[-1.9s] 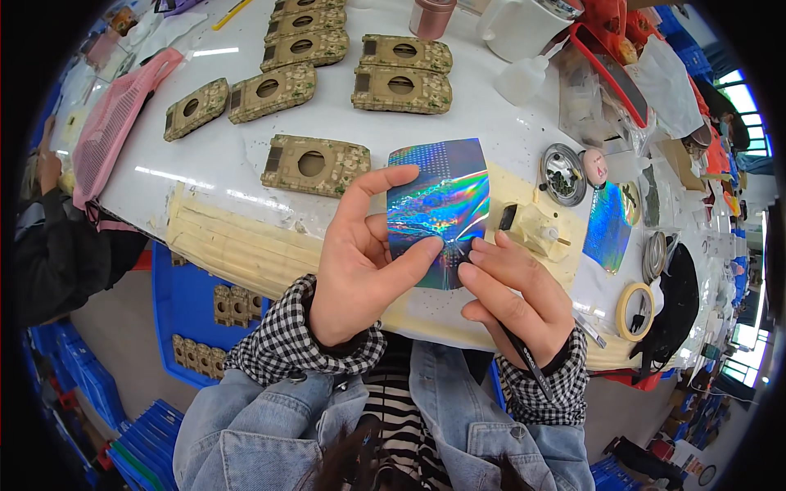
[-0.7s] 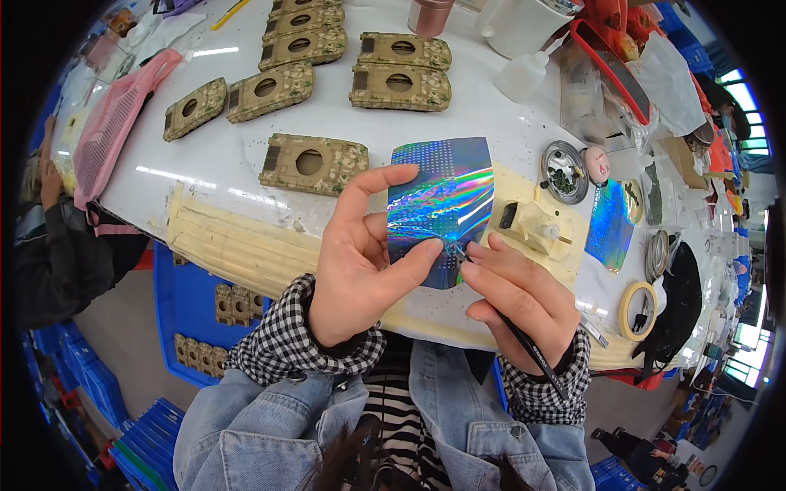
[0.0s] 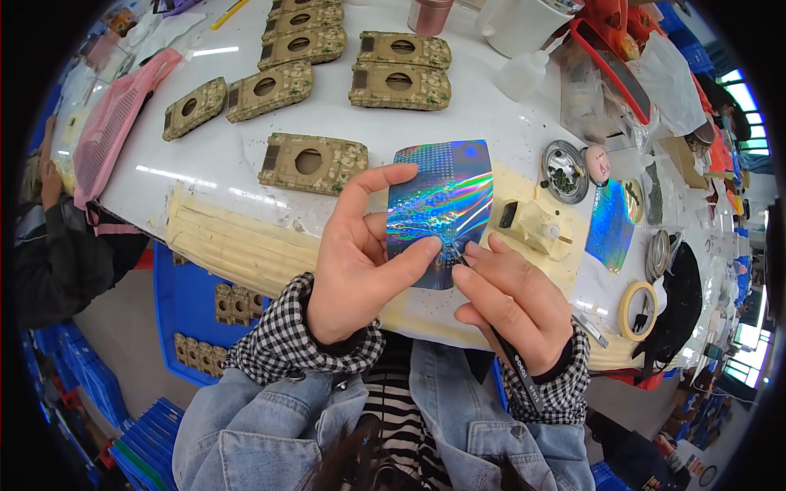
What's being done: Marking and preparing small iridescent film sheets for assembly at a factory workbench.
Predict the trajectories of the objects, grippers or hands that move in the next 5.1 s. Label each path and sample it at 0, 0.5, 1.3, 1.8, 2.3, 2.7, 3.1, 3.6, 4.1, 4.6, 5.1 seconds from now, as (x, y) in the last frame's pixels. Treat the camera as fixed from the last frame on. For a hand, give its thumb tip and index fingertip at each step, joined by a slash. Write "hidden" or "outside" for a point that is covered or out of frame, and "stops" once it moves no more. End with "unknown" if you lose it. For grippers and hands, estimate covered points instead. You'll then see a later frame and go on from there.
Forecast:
iridescent blue film sheet: (440, 210) (441, 212) (441, 213) (421, 196) (420, 197) (422, 197) (439, 206) (440, 206) (434, 200) (438, 204) (431, 203)
black tweezers: (505, 345) (499, 358) (501, 358) (489, 348) (485, 345) (504, 336) (515, 344) (511, 335) (506, 338) stops
left hand: (435, 244)/(411, 170) (433, 239)/(412, 175) (432, 239)/(411, 174) (410, 218)/(378, 159) (410, 217)/(378, 158) (411, 218)/(378, 157) (432, 240)/(396, 163) (435, 247)/(402, 166) (433, 252)/(398, 167) stops
right hand: (453, 309)/(459, 269) (450, 308)/(452, 273) (451, 312)/(455, 276) (460, 311)/(458, 282) (456, 313)/(458, 286) (467, 314)/(473, 284) (461, 315)/(470, 275) (454, 302)/(460, 263) stops

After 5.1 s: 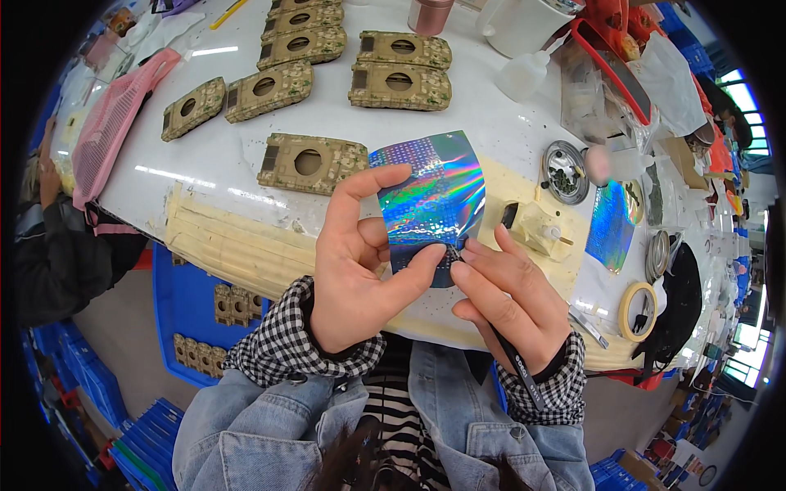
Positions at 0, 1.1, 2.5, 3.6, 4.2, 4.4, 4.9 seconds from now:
iridescent blue film sheet: (431, 204) (450, 225) (409, 190) (355, 152) stops
black tweezers: (505, 342) (533, 330) (621, 360) (545, 434) (504, 404) stops
roll of masking tape: (637, 312) (637, 312) (637, 312) (585, 332) (526, 297) stops
left hand: (436, 258)/(403, 171) (434, 245)/(410, 170) (368, 182)/(381, 127) (482, 363)/(479, 321) (491, 351)/(475, 270) (496, 356)/(463, 262) (467, 315)/(473, 314)
right hand: (449, 307)/(455, 266) (474, 314)/(487, 281) (624, 363)/(636, 301) (532, 381)/(568, 367) (482, 356)/(510, 338) stops

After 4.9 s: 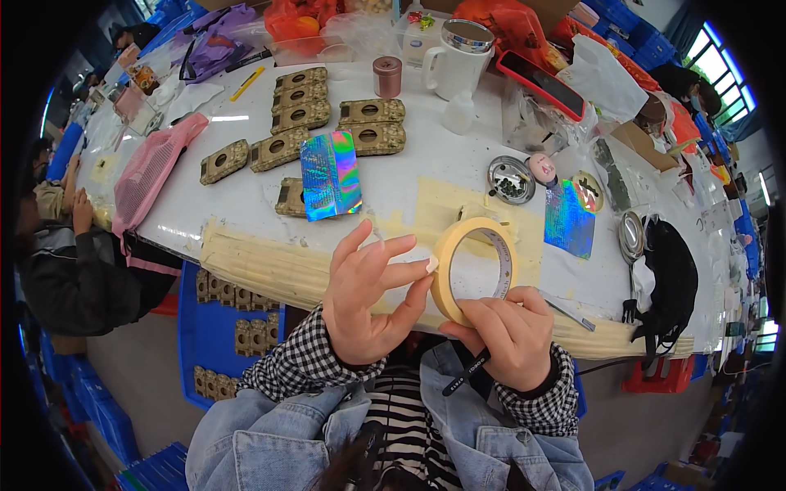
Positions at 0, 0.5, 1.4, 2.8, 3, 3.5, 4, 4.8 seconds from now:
black tweezers: (469, 369) (466, 369) (476, 380) (476, 382) (476, 378) (472, 362) (464, 366) (633, 309)
roll of masking tape: (475, 270) (472, 270) (451, 288) (453, 285) (452, 287) (474, 249) (476, 259) (640, 269)
left hand: (422, 283)/(391, 240) (419, 285)/(421, 264) (422, 300)/(361, 255) (412, 291)/(348, 216) (406, 277)/(372, 200) (427, 307)/(423, 225) (432, 331)/(369, 211) (364, 262)/(368, 203)
right hand: (446, 325)/(466, 304) (446, 327)/(465, 305) (433, 351)/(455, 326) (432, 347)/(456, 319) (432, 345)/(458, 320) (450, 311)/(466, 292) (447, 319)/(468, 299) (642, 286)/(645, 285)

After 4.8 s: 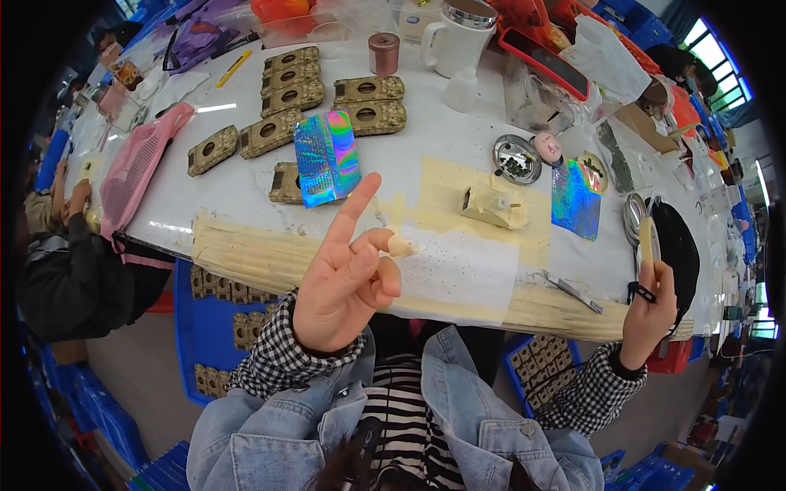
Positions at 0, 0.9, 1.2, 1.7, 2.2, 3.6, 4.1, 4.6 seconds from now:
iridescent blue film sheet: (327, 157) (327, 157) (327, 157) (327, 157) (323, 159) (391, 169) (396, 173) (403, 179)
black tweezers: (641, 292) (519, 347) (493, 328) (457, 357) (383, 157) (545, 231) (495, 237) (470, 268)
roll of masking tape: (647, 252) (631, 266) stops
left hand: (368, 252)/(368, 186) (438, 319)/(476, 272) (433, 280)/(442, 238) (406, 289)/(424, 238) (273, 236)/(295, 213) (384, 200)/(395, 182) (389, 203)/(401, 186) (392, 205)/(401, 196)
right hand: (650, 269)/(652, 268) (453, 343)/(451, 317) (444, 300)/(449, 280) (429, 318)/(440, 282) (355, 164)/(356, 169) (628, 218)/(500, 185) (566, 292)/(464, 220) (420, 261)/(415, 217)

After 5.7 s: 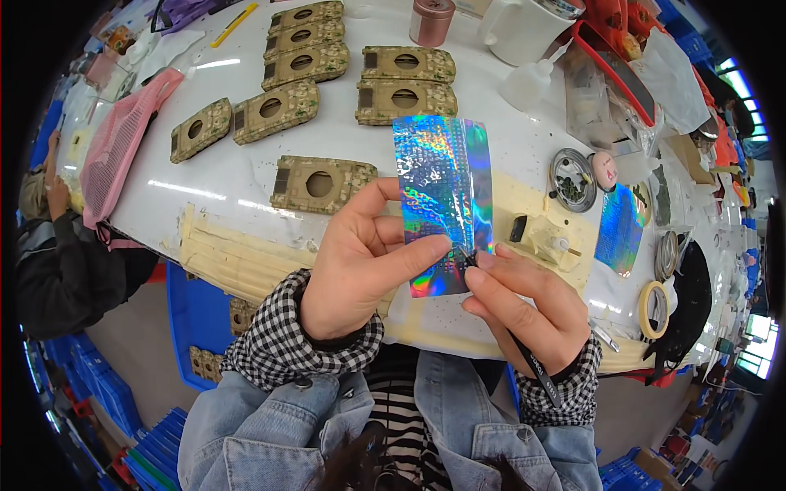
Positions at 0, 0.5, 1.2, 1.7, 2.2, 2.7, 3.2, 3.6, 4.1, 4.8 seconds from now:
black tweezers: (522, 347) (517, 348) (512, 345) (511, 344) (503, 355) (506, 350) (507, 346) (511, 346) (514, 345) (506, 347)
left hand: (437, 239)/(429, 189) (439, 240)/(420, 190) (439, 241)/(412, 189) (439, 242)/(415, 190) (438, 237)/(423, 193) (438, 240)/(416, 189) (438, 243)/(412, 189) (438, 241)/(417, 190) stops

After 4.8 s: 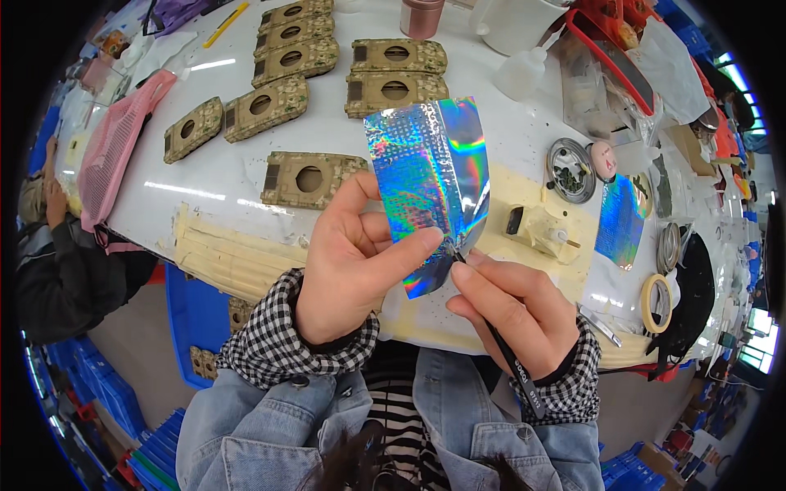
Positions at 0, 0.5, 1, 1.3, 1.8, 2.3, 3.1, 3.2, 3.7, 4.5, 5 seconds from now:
iridescent blue film sheet: (431, 191) (433, 192) (433, 193) (434, 194) (405, 177) (408, 179) (423, 188) stops
black tweezers: (502, 344) (499, 349) (501, 349) (504, 351) (481, 367) (480, 361) (500, 347) (500, 346) (502, 346) (506, 348) (511, 341)
right hand: (453, 305)/(460, 267) (452, 308)/(457, 271) (451, 306)/(459, 273) (453, 308)/(458, 273) (453, 326)/(451, 307) (453, 319)/(450, 301) (447, 303)/(452, 268) (447, 303)/(452, 268) (449, 303)/(453, 265) stops

